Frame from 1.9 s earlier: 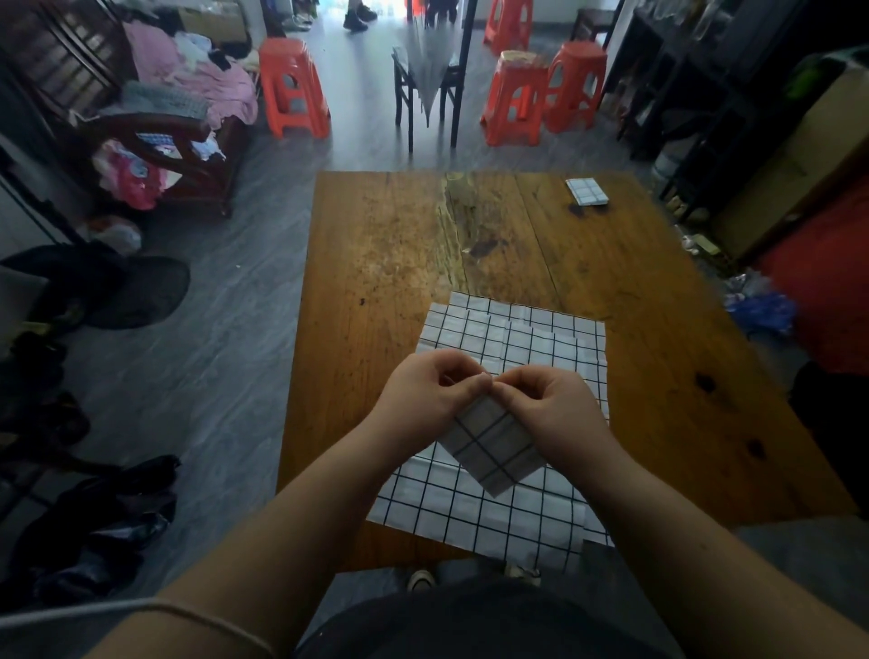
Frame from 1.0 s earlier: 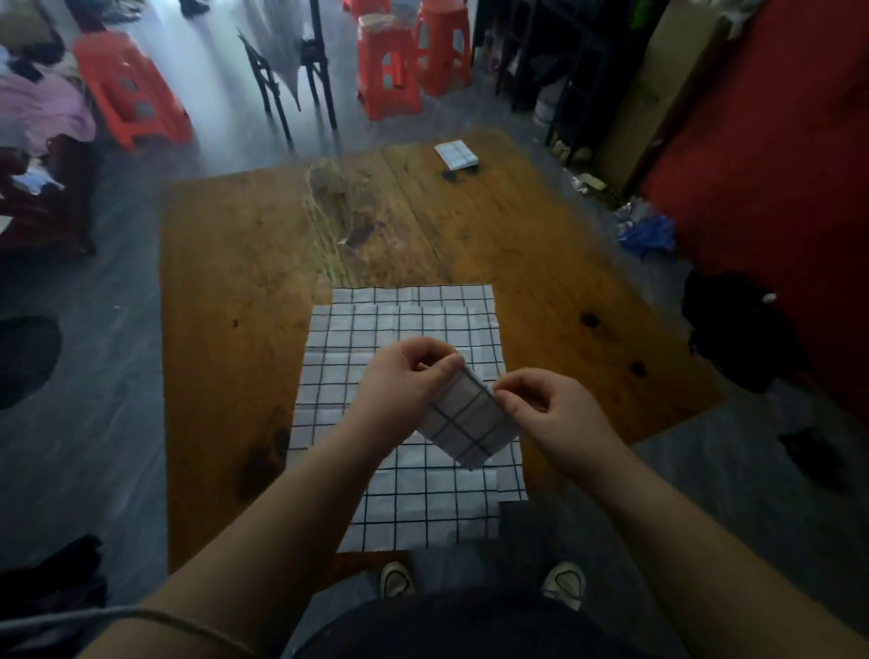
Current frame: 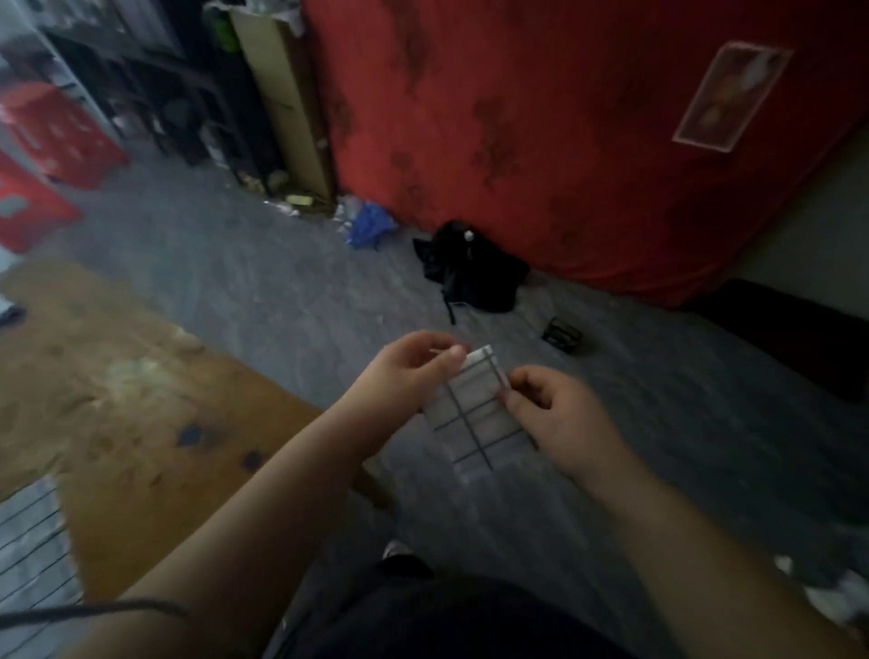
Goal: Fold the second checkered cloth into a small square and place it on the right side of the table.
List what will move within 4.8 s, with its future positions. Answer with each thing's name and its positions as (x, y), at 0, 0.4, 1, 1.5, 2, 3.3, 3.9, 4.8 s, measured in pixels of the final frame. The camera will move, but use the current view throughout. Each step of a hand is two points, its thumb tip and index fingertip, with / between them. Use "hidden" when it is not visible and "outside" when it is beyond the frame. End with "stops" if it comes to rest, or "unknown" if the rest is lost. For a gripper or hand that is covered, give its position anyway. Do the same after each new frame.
white checkered cloth: (475, 412) (556, 243) (407, 66) (274, 60) (110, 65) outside outside outside
left hand: (463, 353)/(466, 355) (524, 280)/(532, 291) (413, 129)/(418, 135) (273, 101)/(279, 97) (110, 99)/(118, 100) outside outside outside
right hand: (495, 391)/(493, 398) (577, 275)/(570, 279) (445, 124)/(441, 113) (304, 96)/(301, 97) (140, 85)/(136, 84) outside outside outside

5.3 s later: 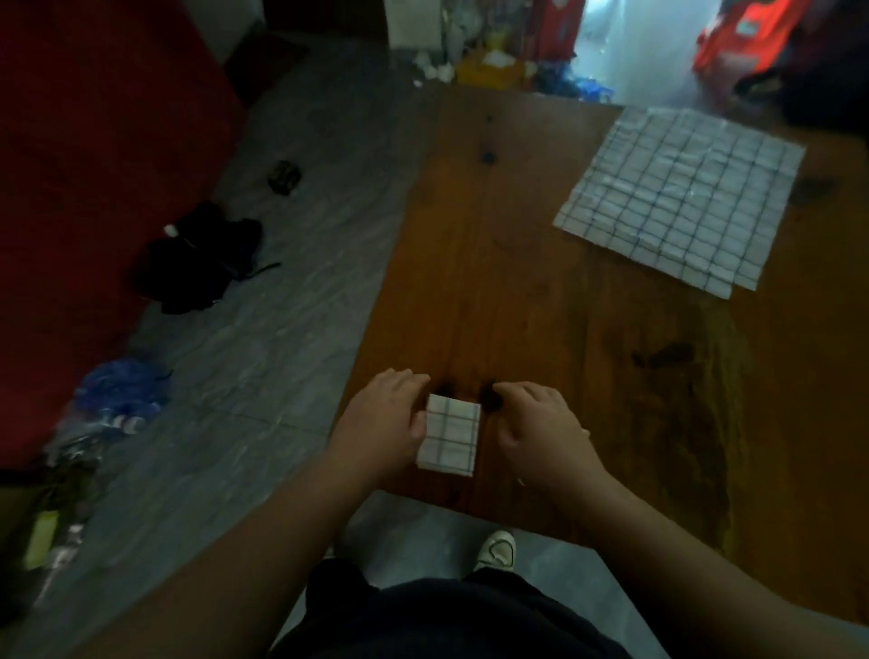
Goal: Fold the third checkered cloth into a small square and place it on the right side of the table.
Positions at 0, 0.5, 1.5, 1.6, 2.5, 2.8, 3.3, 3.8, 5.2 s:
white checkered cloth: (679, 197) (679, 197) (679, 197) (679, 197) (679, 197) (679, 197) (679, 197) (679, 197) (645, 233)
left hand: (426, 406)/(425, 365) (22, 407)/(11, 360) (117, 56)/(114, 31) (136, 37)/(134, 17) outside outside outside outside (735, 111)/(732, 130)
right hand: (497, 417)/(494, 377) (82, 384)/(86, 334) (164, 62)/(181, 36) (183, 39)/(196, 11) outside outside outside outside (692, 99)/(700, 118)

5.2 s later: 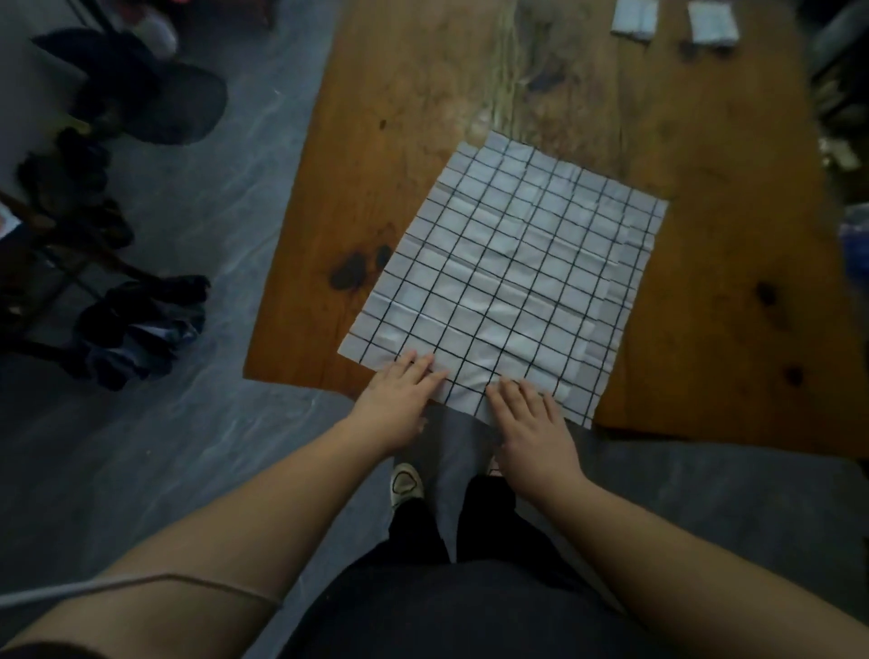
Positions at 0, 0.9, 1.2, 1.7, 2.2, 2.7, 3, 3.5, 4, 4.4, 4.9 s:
white checkered cloth: (509, 283) (496, 310) (510, 306) (515, 279) (508, 288) stops
left hand: (428, 413)/(444, 362) (389, 383)/(400, 378) (412, 343)/(422, 335) (446, 209)/(447, 215) (445, 223)/(445, 191) (479, 359)/(493, 320) (474, 374)/(485, 330) (412, 357)/(410, 315) (491, 372)/(492, 328) (415, 358)/(416, 315) (476, 345)/(489, 316)
right hand: (494, 435)/(493, 379) (600, 441)/(585, 413) (626, 404)/(620, 388) (625, 249)/(615, 253) (598, 250)/(603, 227) (520, 362)/(513, 323) (499, 375)/(500, 334) (580, 384)/(595, 348) (499, 374)/(506, 334) (578, 381)/(587, 347) (534, 347)/(532, 335)

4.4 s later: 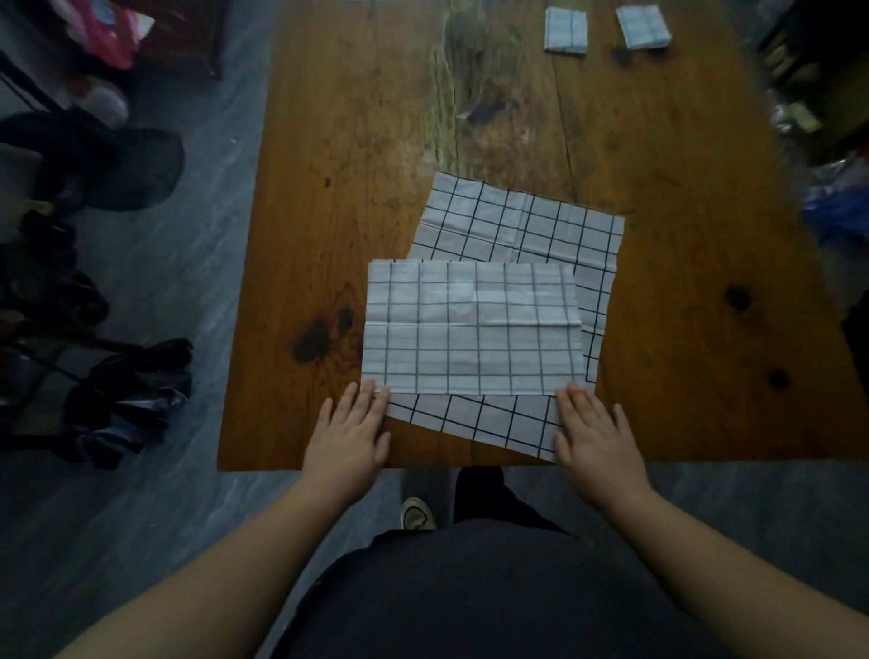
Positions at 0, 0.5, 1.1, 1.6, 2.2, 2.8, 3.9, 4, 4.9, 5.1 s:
white checkered cloth: (472, 327) (473, 326) (469, 317) (414, 356) (283, 502) (388, 514) (804, 456) (806, 456) (742, 385) (777, 395)
left hand: (388, 425)/(383, 379) (449, 402)/(458, 368) (457, 394)/(466, 354) (388, 377)/(395, 358) (283, 455)/(296, 443) (328, 444)/(347, 445) (848, 384)/(825, 337) (851, 371)/(823, 357) (713, 304)/(715, 317) (786, 343)/(799, 354)
right hand: (557, 426)/(563, 384) (509, 394)/(505, 380) (502, 377)/(502, 377) (480, 352)/(473, 359) (379, 400)/(343, 344) (464, 428)/(453, 443) (837, 387)/(819, 400) (847, 387)/(825, 400) outside/(868, 361) outside/(852, 339)

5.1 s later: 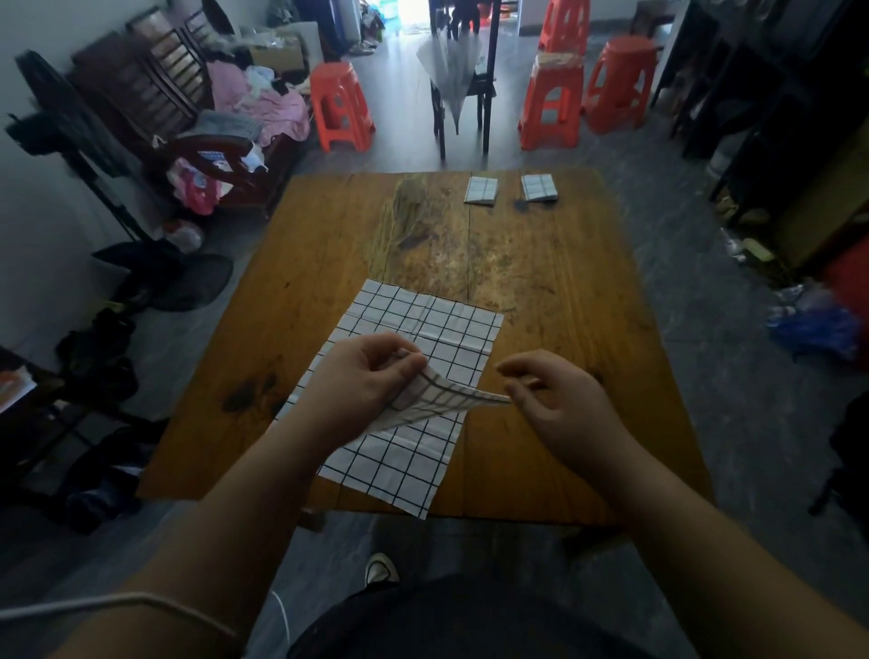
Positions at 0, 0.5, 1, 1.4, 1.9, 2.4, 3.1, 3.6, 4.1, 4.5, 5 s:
white checkered cloth: (428, 398) (446, 432) (427, 399) (431, 408) (466, 435) (475, 428) (462, 432) (465, 430) (467, 438) (439, 416) (469, 442)
left hand: (417, 359)/(424, 366) (415, 354)/(423, 366) (380, 330)/(388, 339) (419, 339)/(428, 348) (435, 362)/(425, 329) (450, 392)/(459, 394) (451, 389)/(461, 376) (462, 367)/(470, 367) (474, 376)/(478, 382) (436, 365)/(442, 368) (465, 381)/(471, 390)
right hand: (506, 384)/(493, 367) (492, 403)/(482, 412) (539, 407)/(527, 407) (491, 414)/(477, 402) (498, 398)/(485, 404) (504, 387)/(493, 389) (495, 385)/(482, 392) (507, 387)/(492, 389) (507, 394)/(495, 392) (541, 386)/(529, 386) (497, 394)/(495, 402)

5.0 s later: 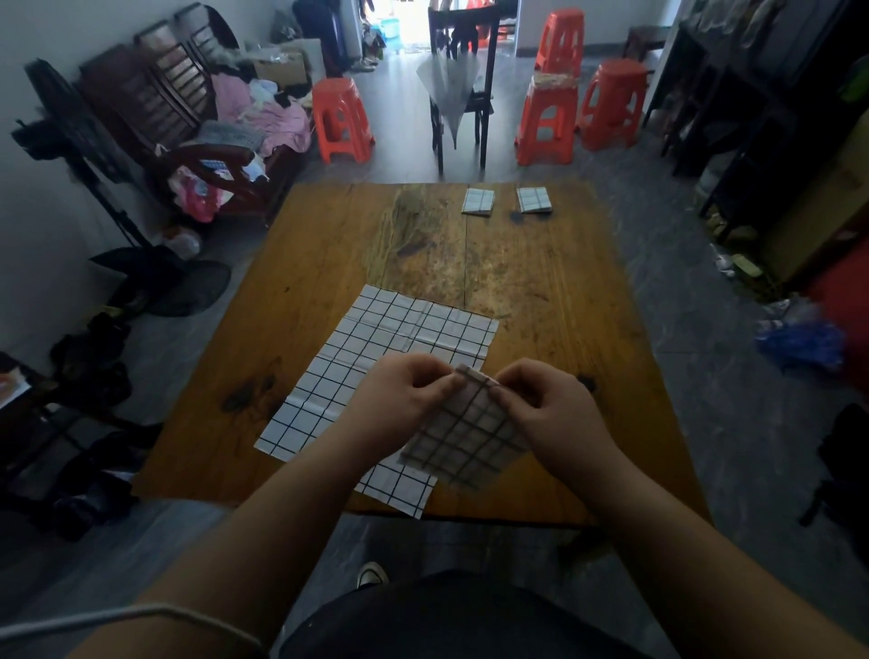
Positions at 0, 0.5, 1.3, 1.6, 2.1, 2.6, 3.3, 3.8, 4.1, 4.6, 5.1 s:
white checkered cloth: (464, 432) (471, 437) (488, 401) (483, 405) (464, 379) (467, 400) (469, 439) (493, 423) (498, 425) (492, 445) (447, 408)
left hand: (461, 374)/(467, 382) (467, 393)/(477, 400) (420, 398)/(431, 391) (453, 375)/(463, 377) (429, 364)/(435, 369) (423, 375)/(433, 374) (446, 389)/(456, 379) (444, 408)/(460, 401) (453, 412)/(469, 407) (488, 382)/(490, 383) (426, 352)/(430, 357)
right hand: (492, 387)/(490, 394) (487, 380)/(481, 387) (516, 348)/(507, 353) (514, 342)/(507, 349) (500, 375)/(492, 366) (516, 382)/(497, 377) (474, 391)/(468, 392) (501, 379)/(494, 385) (505, 380)/(494, 384) (493, 392)/(485, 400) (520, 400)/(510, 410)

